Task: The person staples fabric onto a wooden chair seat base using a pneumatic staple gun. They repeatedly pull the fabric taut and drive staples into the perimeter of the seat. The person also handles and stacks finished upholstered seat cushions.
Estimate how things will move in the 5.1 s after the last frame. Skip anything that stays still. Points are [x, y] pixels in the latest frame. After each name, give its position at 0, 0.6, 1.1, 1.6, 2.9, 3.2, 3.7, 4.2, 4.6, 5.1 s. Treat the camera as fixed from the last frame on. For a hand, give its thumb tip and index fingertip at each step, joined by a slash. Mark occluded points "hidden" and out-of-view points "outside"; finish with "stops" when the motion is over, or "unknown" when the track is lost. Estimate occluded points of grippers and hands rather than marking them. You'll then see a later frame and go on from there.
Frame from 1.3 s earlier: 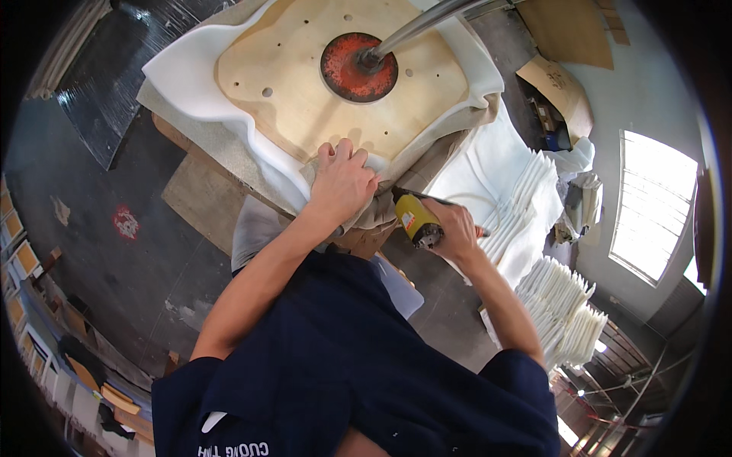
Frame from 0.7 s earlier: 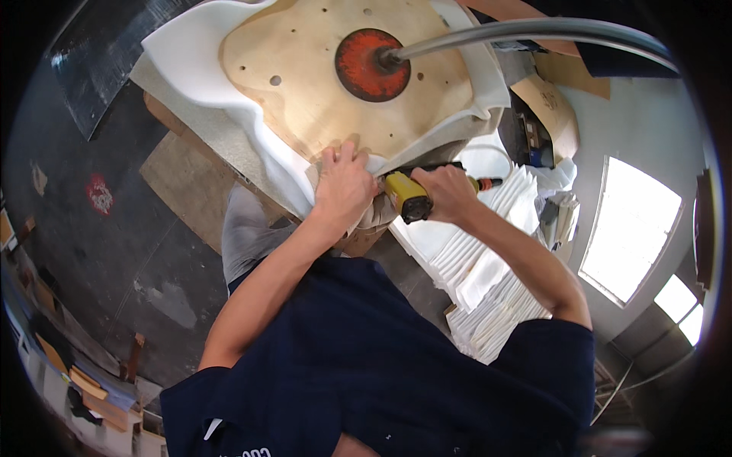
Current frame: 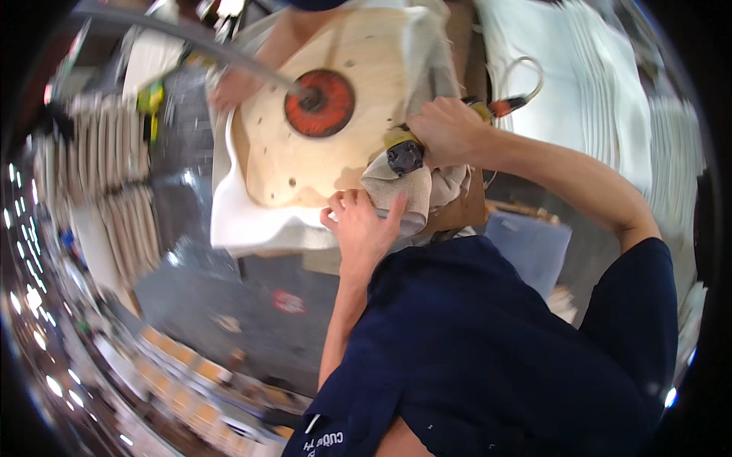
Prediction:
yellow pneumatic staple gun: [406, 149] [442, 276] [424, 201] [430, 205] [429, 188] [422, 187] [420, 180] [463, 172] [453, 112] [458, 175]
wooden chair seat with foam and beige fabric: [326, 131] [345, 108] [348, 89] [356, 87] [360, 84] [358, 82] [339, 98] [322, 147] [325, 144] [326, 140]
left hand: [398, 199]/[366, 191] [414, 168]/[411, 187] [358, 112]/[382, 120] [374, 94]/[399, 108] [428, 137]/[422, 131] [430, 132]/[422, 127] [435, 123]/[411, 122] [280, 213]/[268, 200] [397, 294]/[395, 256] [352, 245]/[359, 237]
right hand: [438, 160]/[426, 134] [427, 278]/[440, 268] [412, 212]/[434, 197] [411, 207]/[433, 195] [420, 203]/[432, 194] [409, 201]/[422, 190] [407, 196]/[417, 194] [453, 188]/[464, 168] [454, 135]/[467, 115] [447, 192]/[463, 169]

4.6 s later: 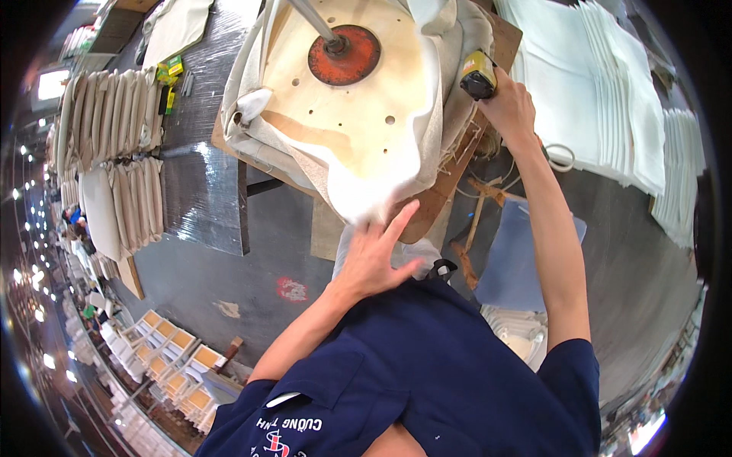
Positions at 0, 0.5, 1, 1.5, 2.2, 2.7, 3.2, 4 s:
yellow pneumatic staple gun: [478, 75] [483, 134] [329, 213] [352, 229] [356, 191] [399, 172] [492, 202] [465, 31]
wooden chair seat with foam and beige fabric: [349, 91] [349, 90] [357, 84] [358, 79] [357, 75] [355, 70] [353, 61] [350, 64]
left hand: [416, 256]/[417, 211] [370, 200]/[378, 191] [345, 160]/[345, 153] [364, 168]/[368, 153] [337, 164]/[319, 159] [349, 165]/[334, 165] [436, 98]/[430, 94] [479, 124]/[477, 72]
right hand: [479, 98]/[492, 80] [472, 152]/[489, 128] [315, 225]/[349, 220] [336, 239]/[370, 226] [367, 208]/[381, 198] [413, 193]/[419, 177] [482, 226]/[506, 182] [472, 49]/[485, 47]

